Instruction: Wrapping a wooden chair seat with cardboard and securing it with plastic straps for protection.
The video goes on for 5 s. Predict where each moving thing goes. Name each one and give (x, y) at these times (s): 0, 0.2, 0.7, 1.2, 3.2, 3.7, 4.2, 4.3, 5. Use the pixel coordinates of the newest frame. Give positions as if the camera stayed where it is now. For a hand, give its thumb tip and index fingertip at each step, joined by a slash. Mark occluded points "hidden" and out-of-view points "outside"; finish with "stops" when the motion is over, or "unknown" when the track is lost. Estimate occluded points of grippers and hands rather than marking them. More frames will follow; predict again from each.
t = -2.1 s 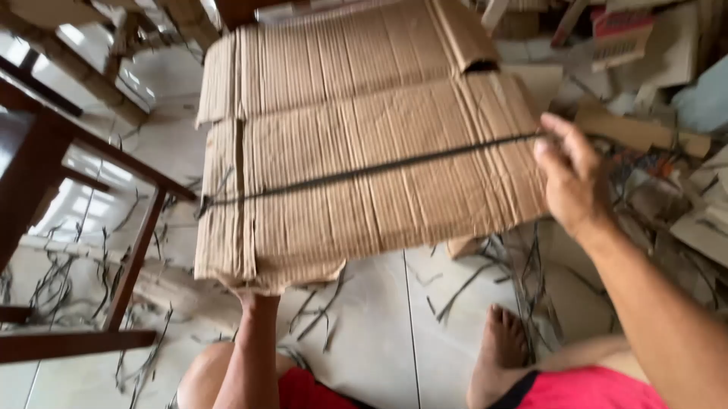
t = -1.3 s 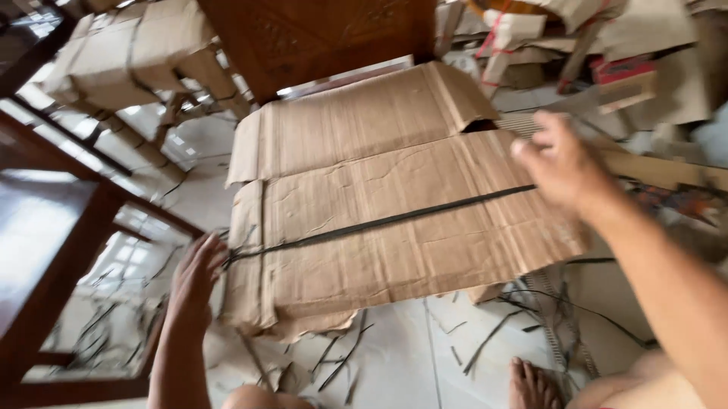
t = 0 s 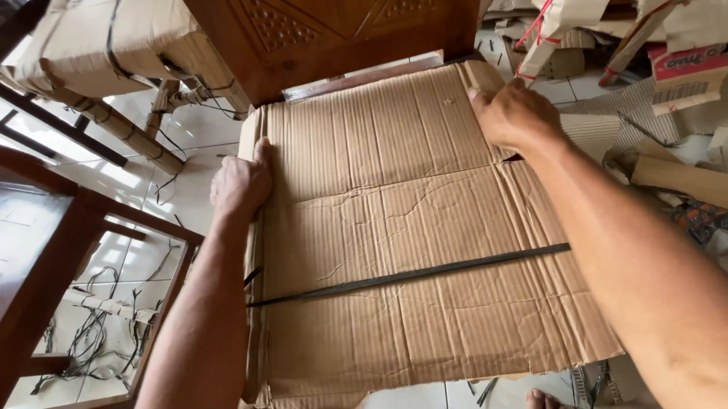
wooden chair with cardboard-wrapped seat: (392, 199) (396, 204) (400, 207) (393, 218) (408, 263) stops
long black plastic strap: hidden hidden hidden hidden outside outside outside outside (488, 347)
left hand: (271, 142)/(242, 175) (251, 138)/(244, 181) (242, 172)/(219, 196) (248, 228)/(235, 262) (304, 397)/(308, 390) (310, 406)/(308, 404) outside outside outside/(237, 390)
right hand: (476, 100)/(510, 103) (491, 76)/(518, 101) (507, 107)/(528, 79) (537, 192)/(584, 196) unknown

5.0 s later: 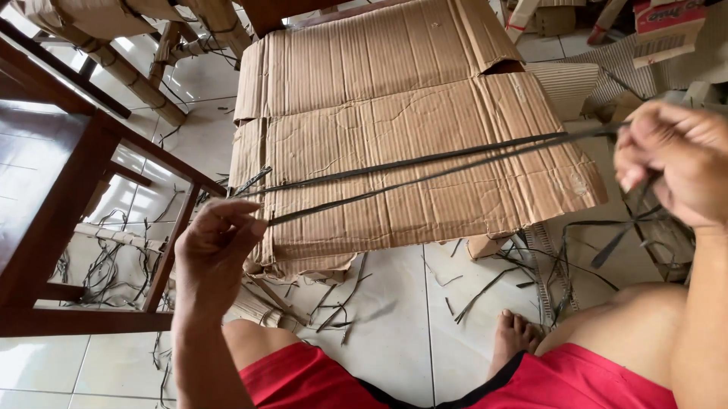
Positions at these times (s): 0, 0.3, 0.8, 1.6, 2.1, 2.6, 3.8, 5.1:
long black plastic strap: (449, 170) (448, 172) (427, 176) (427, 179) (441, 167) (445, 165) (440, 153) (454, 121)
left hand: (261, 230)/(256, 208) (231, 241)/(234, 227) (219, 236)/(218, 230) (236, 253)/(236, 243) (235, 258)/(215, 247) (322, 324)/(338, 330) (556, 262)/(546, 217) (523, 275)/(521, 283)
right hand: (638, 121)/(625, 147) (656, 100)/(654, 123) (644, 107)/(642, 131) (640, 126)/(639, 141) (680, 103)/(674, 128) (711, 106)/(700, 129) (605, 170)/(590, 190) (550, 283)/(547, 259)

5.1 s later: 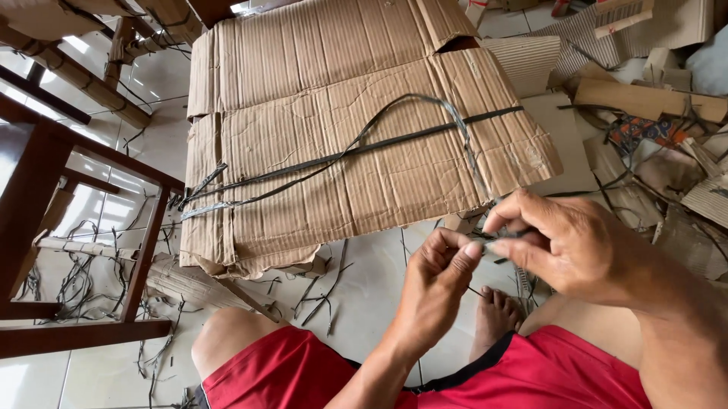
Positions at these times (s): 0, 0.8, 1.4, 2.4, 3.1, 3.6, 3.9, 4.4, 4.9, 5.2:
long black plastic strap: (398, 100) (399, 108) (396, 108) (377, 151) (375, 152) (393, 154) (405, 153) (402, 143) (405, 141) (395, 138)
left hand: (476, 251)/(475, 259) (468, 246)/(468, 250) (477, 250)/(472, 244) (476, 249)/(462, 254) (463, 252)/(463, 249) (445, 237)/(441, 243) (413, 247)/(414, 243) (349, 246)/(352, 231) (284, 238)/(299, 224) (274, 232)/(297, 210)
right hand: (502, 256)/(498, 233) (506, 245)/(530, 265) (493, 216)/(501, 211) (497, 212)/(511, 241) (501, 215)/(513, 238) (519, 176)/(521, 198) (553, 126)/(554, 145) (595, 92)/(588, 105) (591, 106)/(589, 117) (603, 147)/(601, 151)

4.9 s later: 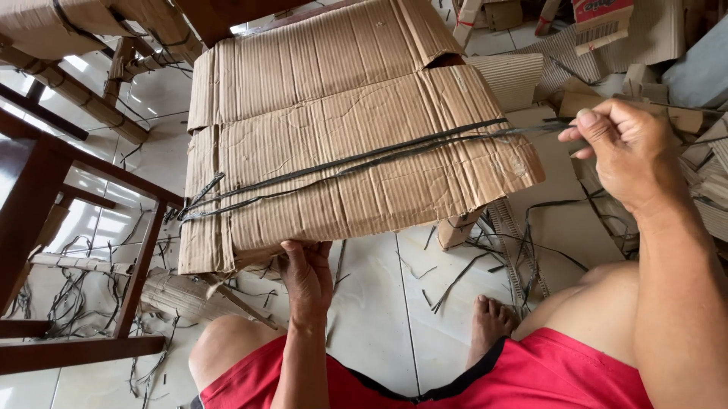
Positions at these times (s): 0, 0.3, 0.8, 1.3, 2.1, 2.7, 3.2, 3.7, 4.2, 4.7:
wooden chair with cardboard-wrapped seat: (336, 118) (334, 125) (331, 136) (331, 142) (334, 134) (332, 131) (329, 130) (324, 112) (329, 120) (335, 124)
long black plastic strap: (404, 152) (394, 150) (402, 128) (400, 134) (398, 125) (395, 123) (399, 118) (394, 111) (399, 119) (404, 121)
left hand: (286, 246)/(301, 233) (276, 240)/(299, 219) (260, 240)/(290, 218) (261, 244)/(294, 234) (261, 232)/(287, 219) (260, 231)/(285, 215) (260, 230)/(290, 214) (355, 229)/(337, 201) (422, 245)/(422, 253) (432, 239)/(429, 236)
right hand: (580, 118)/(579, 128) (593, 157)/(591, 160) (576, 212)/(575, 209) (568, 176)/(559, 168) (504, 192)/(482, 178) (487, 220)/(492, 212) (465, 215)/(469, 206) (469, 211)/(471, 183) stops

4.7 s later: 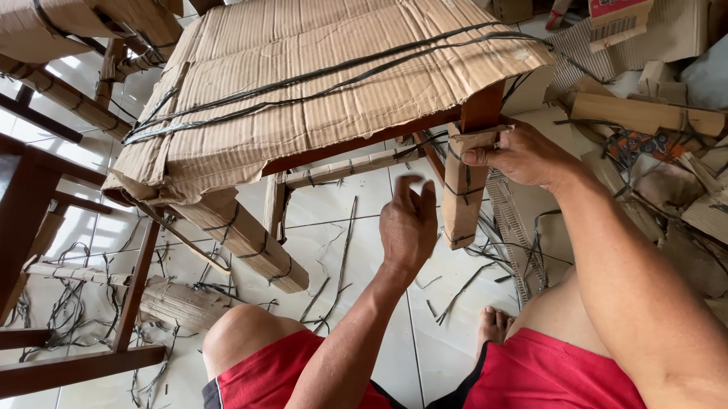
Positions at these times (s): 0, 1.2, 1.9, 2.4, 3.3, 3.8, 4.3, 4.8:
long black plastic strap: (392, 64) (399, 78) (389, 97) (388, 122) (391, 127) (381, 103) (369, 105) (344, 75)
left hand: (425, 186)/(422, 185) (439, 181)/(450, 214) (429, 190)/(435, 220) (424, 178)/(429, 203) (421, 186)/(426, 206) (412, 182)/(416, 204) (372, 190)/(380, 212) (336, 197)/(356, 210)
right hand: (467, 162)/(467, 135) (464, 167)/(470, 143) (464, 162)/(466, 154) (500, 148)/(456, 154) (519, 120)/(511, 117) (541, 48)/(511, 8) (458, 28)/outside (381, 48)/(389, 55)

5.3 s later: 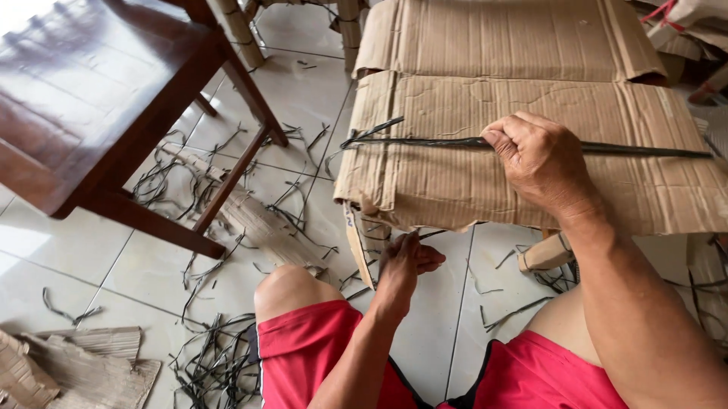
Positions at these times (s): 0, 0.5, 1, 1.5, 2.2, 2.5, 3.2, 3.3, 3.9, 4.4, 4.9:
long black plastic strap: (483, 140) (432, 119) (421, 132) (416, 132) (418, 146) (415, 153) (417, 132) (421, 124) (431, 108) (421, 120) (422, 121)
left hand: (414, 233)/(427, 248) (353, 233)/(365, 242) (325, 226)/(338, 247) (376, 214)/(368, 207) (367, 155)/(379, 175) (349, 165)/(360, 186) (332, 173)/(344, 166) (327, 179)/(339, 170) (382, 243)/(398, 235) (401, 247)/(415, 245) (399, 243)/(414, 241)
right hand: (489, 133)/(494, 139) (439, 125)/(441, 139) (426, 130)/(423, 144) (418, 132)/(418, 145) (422, 144)/(426, 151) (420, 149)/(423, 148) (422, 136)/(424, 136) (427, 127)/(429, 130) (437, 113)/(443, 112) (421, 122)/(427, 119) (417, 134)/(423, 112)

